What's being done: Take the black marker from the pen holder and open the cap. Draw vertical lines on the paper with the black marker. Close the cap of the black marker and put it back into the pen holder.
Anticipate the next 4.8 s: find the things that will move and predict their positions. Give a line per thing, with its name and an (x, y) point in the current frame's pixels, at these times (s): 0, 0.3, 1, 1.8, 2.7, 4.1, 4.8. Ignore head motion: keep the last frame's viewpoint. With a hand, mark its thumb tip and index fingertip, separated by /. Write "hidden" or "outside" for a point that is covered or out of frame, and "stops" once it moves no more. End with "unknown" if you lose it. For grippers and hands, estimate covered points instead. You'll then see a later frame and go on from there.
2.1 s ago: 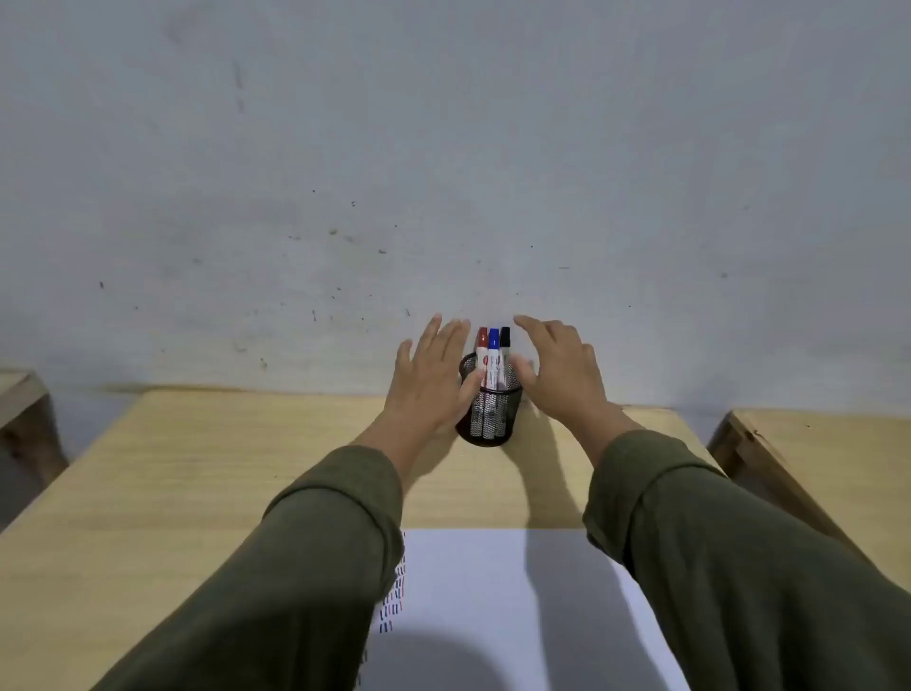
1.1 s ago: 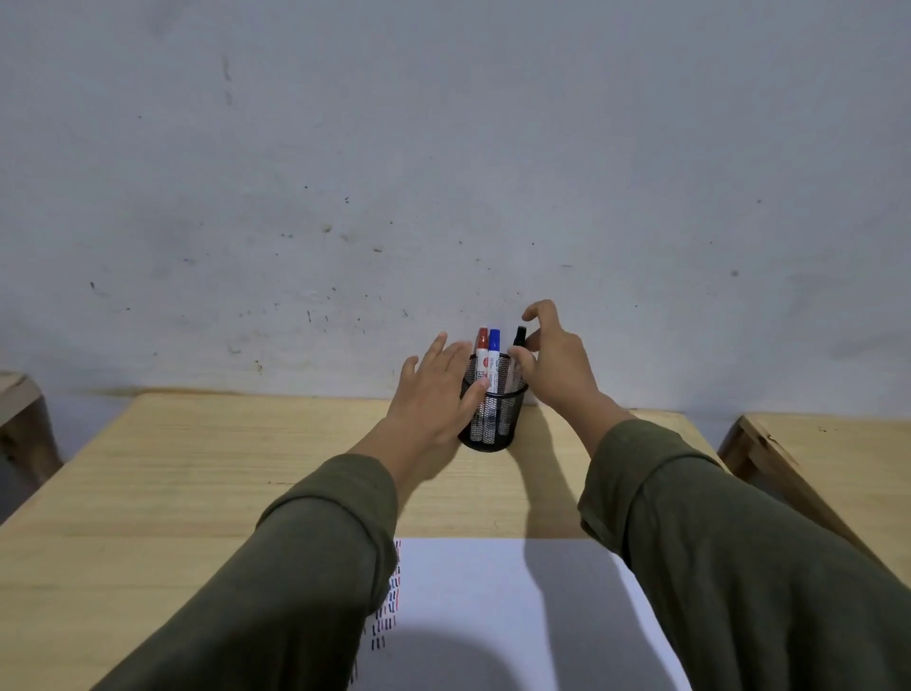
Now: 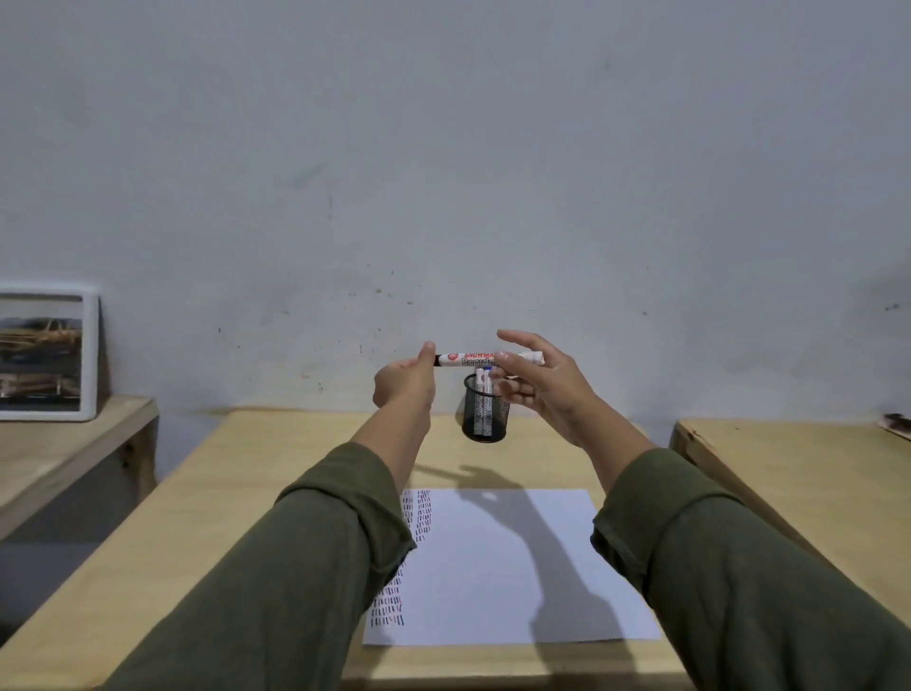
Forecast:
black marker: (481, 359) (519, 351) (511, 376) (476, 468) (476, 508) (488, 465) (498, 403)
black marker cap: (434, 360) (464, 340) (412, 361) (369, 495) (368, 500) (389, 477) (440, 406)
left hand: (431, 341)/(433, 364) (458, 326)/(463, 346) (407, 342)/(416, 353) (379, 491)/(373, 485) (396, 536)/(348, 486) (382, 469)/(392, 460) (435, 402)/(439, 403)
right hand: (496, 357)/(493, 338) (494, 334)/(480, 336) (485, 362)/(469, 367) (452, 452)/(441, 463) (445, 511)/(445, 518) (463, 464)/(450, 464) (470, 397)/(459, 402)

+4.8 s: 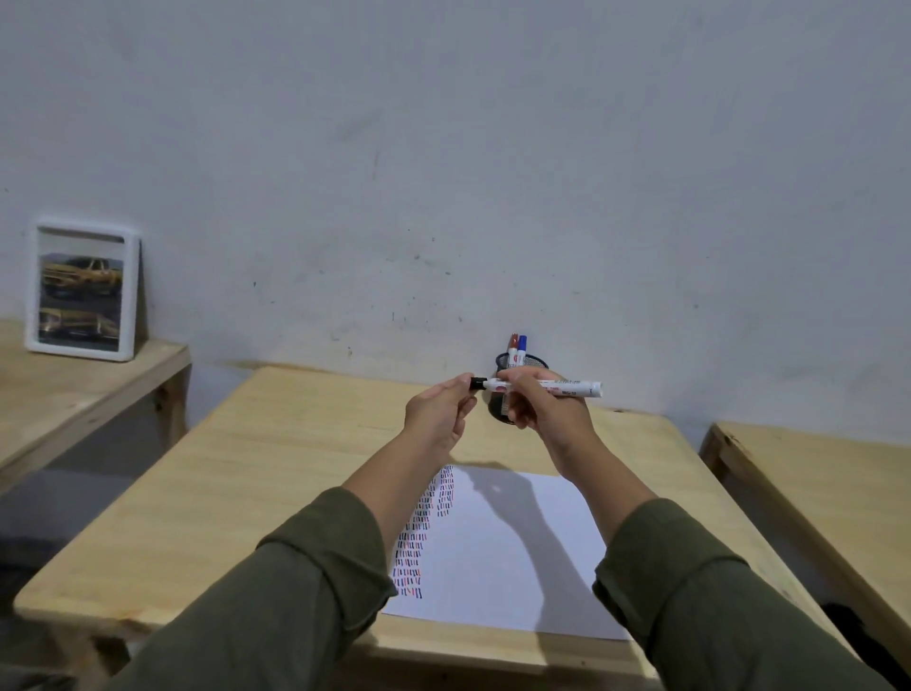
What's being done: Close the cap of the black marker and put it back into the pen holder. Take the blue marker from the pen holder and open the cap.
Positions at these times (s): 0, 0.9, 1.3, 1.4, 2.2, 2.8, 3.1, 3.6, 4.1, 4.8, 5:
black marker: (538, 386) (527, 390) (564, 334) (563, 325) (526, 367) (525, 374) stops
blue marker: (520, 363) (520, 363) (520, 363) (520, 363) (520, 363) (521, 367) (530, 335) (538, 329) (553, 360) (544, 381) (532, 416)
black marker cap: (475, 383) (490, 356) (585, 298) (583, 291) (531, 340) hidden hidden hidden (528, 343) stops
blue marker cap: (522, 342) (522, 342) (522, 342) (522, 342) (522, 342) (525, 342) (541, 305) (502, 290) (485, 343) (425, 347) (408, 403)
left hand: (470, 379)/(474, 380) (483, 350)/(492, 346) (517, 346)/(497, 328) (519, 351)/(497, 332) (517, 364)/(500, 348) (517, 365)/(498, 348) (511, 331)/(500, 321) (513, 296)/(511, 291) (500, 333)/(500, 341) (433, 331)/(435, 345) (425, 399)/(417, 405)
right hand: (509, 378)/(498, 382) (540, 356)/(508, 372) (559, 337)/(588, 281) (560, 326)/(586, 269) (530, 349)/(522, 331) (520, 353)/(523, 336) (535, 315)/(554, 292) (520, 307)/(531, 290) (546, 344)/(529, 343) (531, 364)/(519, 367) (517, 409)/(507, 395)

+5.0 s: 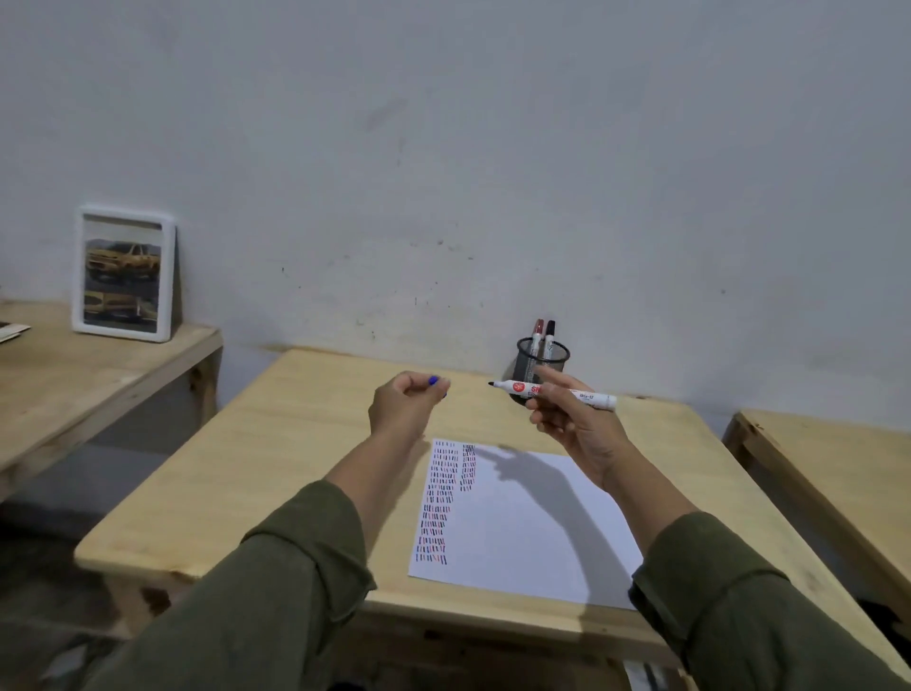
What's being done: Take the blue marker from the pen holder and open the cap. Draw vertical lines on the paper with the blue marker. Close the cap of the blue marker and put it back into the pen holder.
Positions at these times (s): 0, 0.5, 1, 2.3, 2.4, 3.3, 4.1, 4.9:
blue marker: (555, 393) (526, 466) (529, 469) (528, 473) (528, 471) (556, 386) (558, 360) (577, 308)
blue marker cap: (433, 380) (422, 461) (420, 467) (420, 467) (420, 467) (485, 378) (503, 349) (592, 275)
left hand: (449, 377)/(442, 383) (431, 458)/(425, 453) (444, 486)/(406, 452) (439, 477)/(413, 438) (429, 465)/(420, 434) (479, 368)/(482, 374) (494, 344)/(501, 340) (536, 341)/(521, 325)
right hand: (540, 387)/(530, 374) (502, 453)/(493, 448) (502, 472)/(496, 470) (501, 475)/(493, 473) (500, 474)/(494, 471) (526, 378)/(511, 374) (550, 362)/(530, 347) (571, 317)/(602, 260)

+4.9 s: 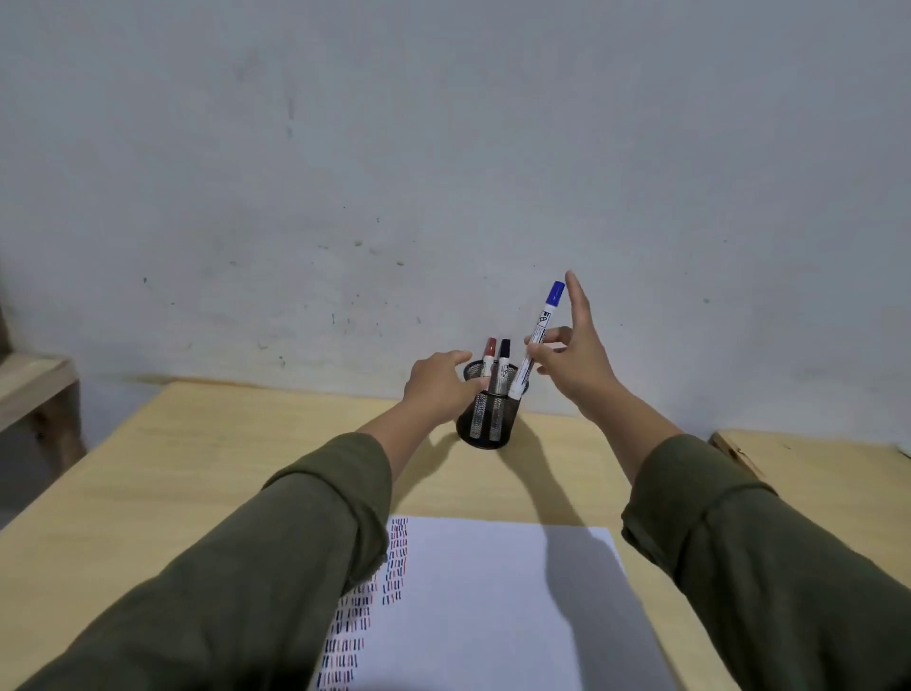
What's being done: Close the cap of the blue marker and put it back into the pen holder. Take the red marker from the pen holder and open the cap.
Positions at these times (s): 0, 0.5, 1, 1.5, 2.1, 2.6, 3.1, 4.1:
blue marker: (537, 339) (503, 354) (491, 375) (492, 391) stops
red marker: (484, 386) (484, 386) (484, 386) (482, 385) (502, 327) (510, 424) (511, 508) (493, 557)
blue marker cap: (555, 293) (511, 316) (498, 336) (498, 346) stops
red marker cap: (490, 346) (490, 346) (490, 346) (487, 346) (520, 289) (461, 369) (426, 469) (308, 490)
left hand: (485, 376)/(467, 350) (484, 380)/(471, 358) (486, 383)/(471, 360) (485, 384)/(471, 360) (474, 335)/(467, 323) (466, 360)/(468, 351) (436, 431)/(427, 443) (296, 472)/(305, 457)
right hand: (529, 345)/(568, 271) (499, 362)/(512, 301) (486, 384)/(494, 326) (491, 369)/(486, 340) (512, 305)/(541, 278) (486, 390)/(491, 368) (502, 491)/(482, 479) (473, 524)/(454, 525)

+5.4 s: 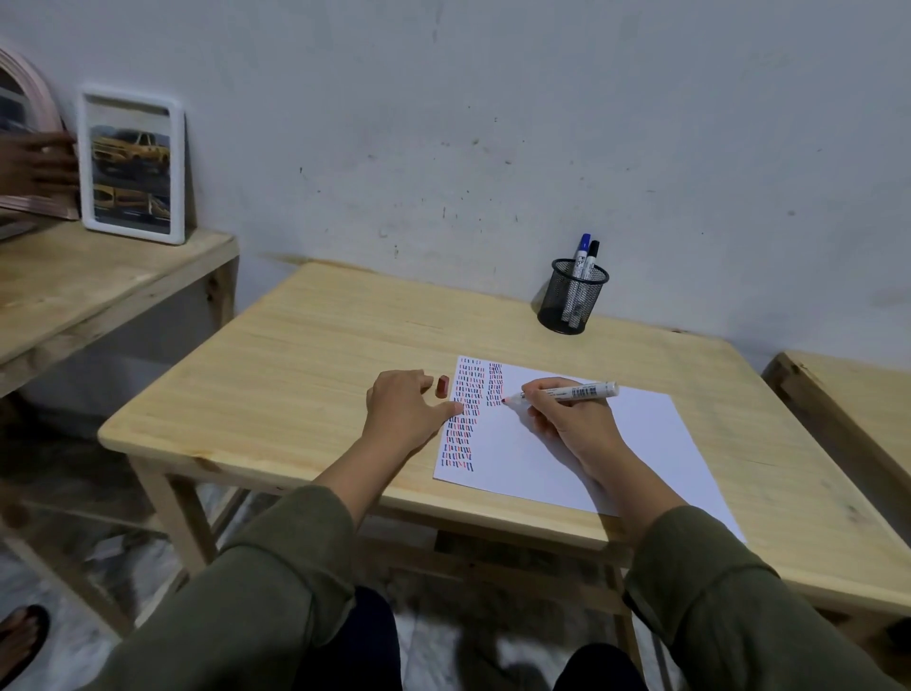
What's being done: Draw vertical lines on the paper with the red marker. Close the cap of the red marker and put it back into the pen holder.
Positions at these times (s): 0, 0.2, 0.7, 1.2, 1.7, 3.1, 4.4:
red marker: (562, 395) (561, 395) (568, 393) (583, 345) (604, 321) (616, 230) (568, 281)
red marker cap: (443, 386) (443, 386) (442, 385) (476, 325) (528, 310) (640, 185) (573, 246)
left hand: (462, 400)/(429, 373) (463, 399)/(428, 372) (453, 386)/(441, 350) (476, 314)/(481, 319) (524, 289)/(532, 303) (579, 245)/(565, 234) (570, 270)/(557, 255)
right hand: (526, 393)/(526, 394) (526, 393)/(524, 394) (535, 389)/(527, 388) (550, 334)/(538, 329) (569, 310)/(553, 305) (613, 229)/(650, 165) (563, 262)/(567, 239)

